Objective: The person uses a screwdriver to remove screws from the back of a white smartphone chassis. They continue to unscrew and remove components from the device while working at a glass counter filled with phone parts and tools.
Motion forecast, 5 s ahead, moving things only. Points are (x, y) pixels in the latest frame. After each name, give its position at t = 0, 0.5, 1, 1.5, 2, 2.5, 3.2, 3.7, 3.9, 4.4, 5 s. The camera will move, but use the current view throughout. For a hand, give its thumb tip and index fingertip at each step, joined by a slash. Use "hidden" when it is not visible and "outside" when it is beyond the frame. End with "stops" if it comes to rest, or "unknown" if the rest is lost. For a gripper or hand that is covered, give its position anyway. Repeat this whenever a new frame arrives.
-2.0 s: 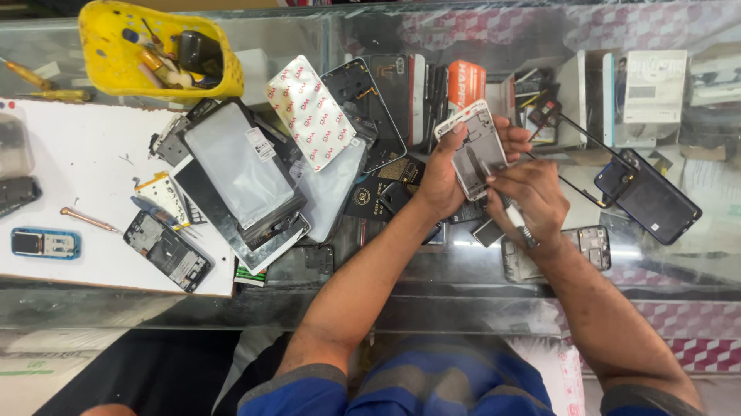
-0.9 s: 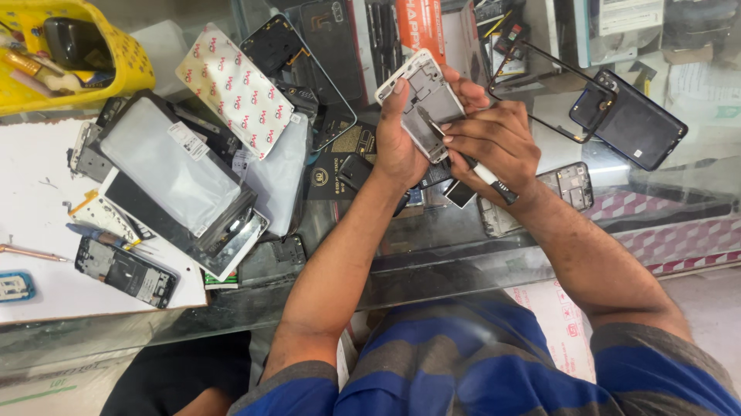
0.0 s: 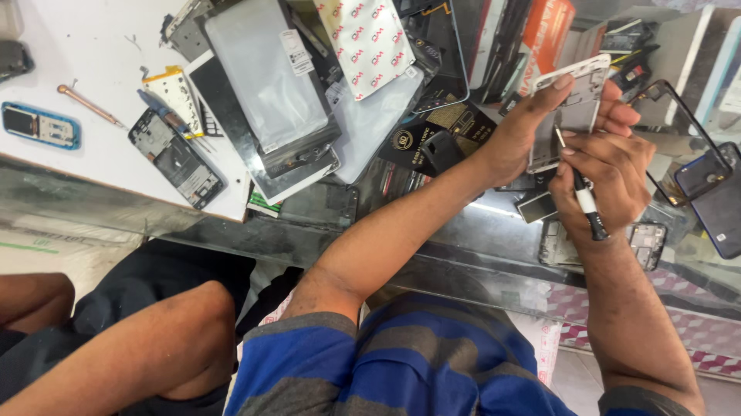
black and white screwdriver: (585, 199) (590, 190) (596, 192) stops
left hand: (558, 82)/(609, 102) (551, 75)/(607, 98) (550, 80)/(605, 99) (532, 79)/(602, 108) (528, 84)/(600, 111) (528, 95)/(592, 112) (534, 98)/(602, 113) (533, 94)/(599, 110) (531, 93)/(599, 108) (533, 95)/(598, 109) (537, 93)/(595, 112)

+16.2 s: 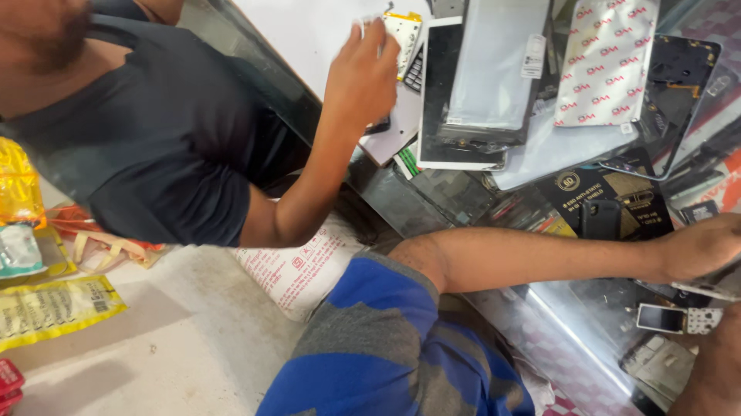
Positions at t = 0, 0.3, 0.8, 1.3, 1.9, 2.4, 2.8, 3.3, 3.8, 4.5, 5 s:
white smartphone chassis: hidden outside outside outside outside (716, 284) (726, 285) outside (714, 285) (727, 297) (716, 295)
right hand: (727, 296)/(725, 286) outside outside outside outside outside outside outside outside outside outside

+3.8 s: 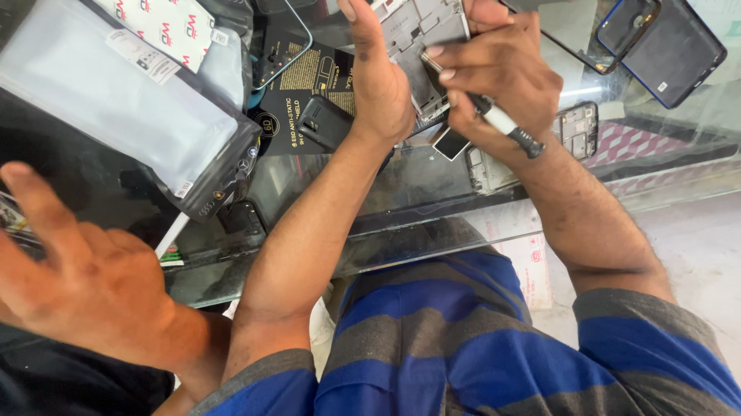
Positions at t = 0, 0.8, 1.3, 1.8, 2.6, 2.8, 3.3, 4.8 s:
black and white screwdriver: (497, 118) (490, 114) (470, 118) (478, 124) (485, 114) (487, 112) (480, 114) (491, 107)
left hand: (368, 30)/outside (393, 17)/outside unknown
right hand: (453, 80)/(454, 77) (438, 73)/(447, 72) (425, 76)/(426, 72) (430, 78)/(436, 77) (435, 66)/(443, 69) (440, 64)/(447, 66) (429, 72)/(438, 74) (446, 66)/(446, 66)

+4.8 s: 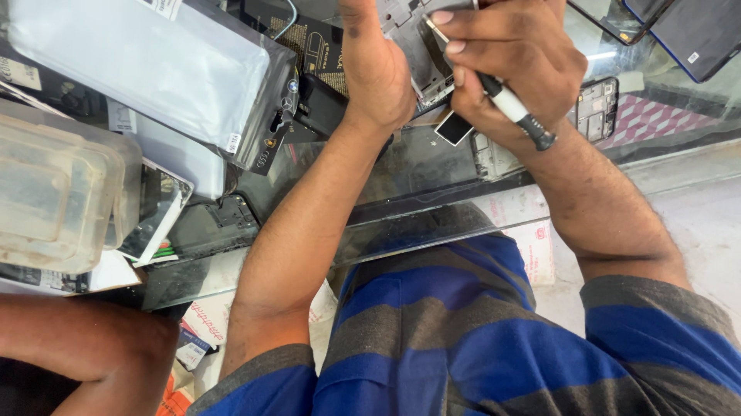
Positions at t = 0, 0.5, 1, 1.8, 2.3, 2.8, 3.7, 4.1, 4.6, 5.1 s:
left hand: (380, 20)/outside outside outside outside outside (352, 4)/outside outside outside outside/(457, 2) outside
right hand: (456, 55)/(457, 55) (455, 59)/(454, 57) (451, 57)/(456, 62) (450, 59)/(459, 59) (449, 61)/(463, 62) (462, 52)/(465, 59) (469, 56)/(471, 62) (461, 62)/(468, 64) (460, 66)/(465, 70) (470, 55)/(474, 56)

